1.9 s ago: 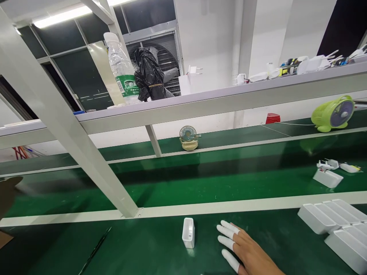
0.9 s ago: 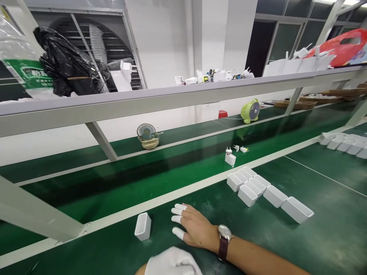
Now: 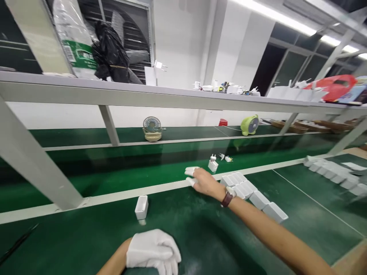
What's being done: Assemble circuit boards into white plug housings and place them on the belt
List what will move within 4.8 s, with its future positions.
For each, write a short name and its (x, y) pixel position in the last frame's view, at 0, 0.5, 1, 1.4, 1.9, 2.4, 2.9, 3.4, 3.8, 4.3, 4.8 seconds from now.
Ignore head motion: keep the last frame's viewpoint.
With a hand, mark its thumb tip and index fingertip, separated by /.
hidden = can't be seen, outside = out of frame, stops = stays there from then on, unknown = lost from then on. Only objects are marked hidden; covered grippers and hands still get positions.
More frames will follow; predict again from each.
white plug housing: (142, 207) (142, 207) (142, 207) (142, 207) (142, 207) (142, 207) (153, 223) (157, 231) (159, 235) (161, 236) (162, 237)
circuit board with wired plug cap: (226, 158) (220, 158) (210, 154) (181, 233) (185, 230) (187, 212) (175, 217) (163, 227) (159, 231) stops
right hand: (188, 180)/(185, 174) (220, 158)/(222, 156) (211, 156)/(211, 152) (195, 225)/(176, 224) (196, 237)/(185, 214) (190, 217)/(183, 196) (181, 226)/(176, 207) (177, 239)/(174, 215) (176, 241)/(171, 218) (175, 243)/(169, 219) (172, 244)/(168, 219)

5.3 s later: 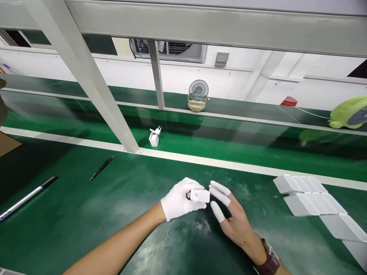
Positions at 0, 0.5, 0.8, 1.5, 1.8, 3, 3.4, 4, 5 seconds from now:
white plug housing: (196, 196) (199, 195) (197, 198) (198, 196) (199, 196) (194, 193) (194, 193) (197, 190) (203, 193)
circuit board with wired plug cap: (201, 196) (195, 188) (196, 188) (193, 191) (193, 192) (183, 183) (183, 182) (185, 182) (197, 192)
left hand: (206, 206)/(205, 190) (199, 194)/(201, 180) (197, 189)/(199, 177) (197, 185)/(198, 184) (197, 184)/(198, 185) unknown
right hand: (217, 206)/(211, 191) (210, 207)/(201, 195) (207, 207)/(200, 198) (205, 205)/(200, 194) (203, 205)/(200, 192) (202, 208)/(204, 189) (203, 209)/(202, 193) (208, 204)/(201, 197) (216, 190)/(208, 187)

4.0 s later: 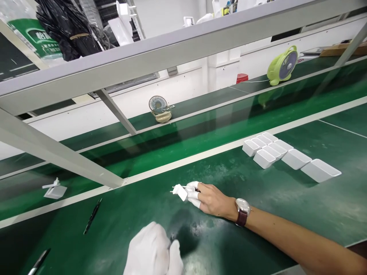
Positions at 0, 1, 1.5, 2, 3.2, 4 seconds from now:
white plug housing: (189, 193) (197, 193) (186, 192) (150, 161) (120, 166) (120, 166)
circuit board with wired plug cap: (181, 192) (194, 194) (181, 190) (146, 160) (113, 165) (113, 165)
white plug housing: (264, 158) (264, 158) (264, 158) (264, 158) (262, 153) (178, 188)
left hand: (175, 239)/(170, 258) (194, 202)/(185, 182) (186, 197)/(181, 194) (152, 163)/(148, 161) (273, 175)/(274, 167) (175, 193)/(173, 179)
right hand: (192, 201)/(185, 198) (193, 186)/(189, 187) (198, 191)/(190, 184) (195, 195)/(189, 192) (192, 195)/(190, 186) (195, 193)/(189, 183)

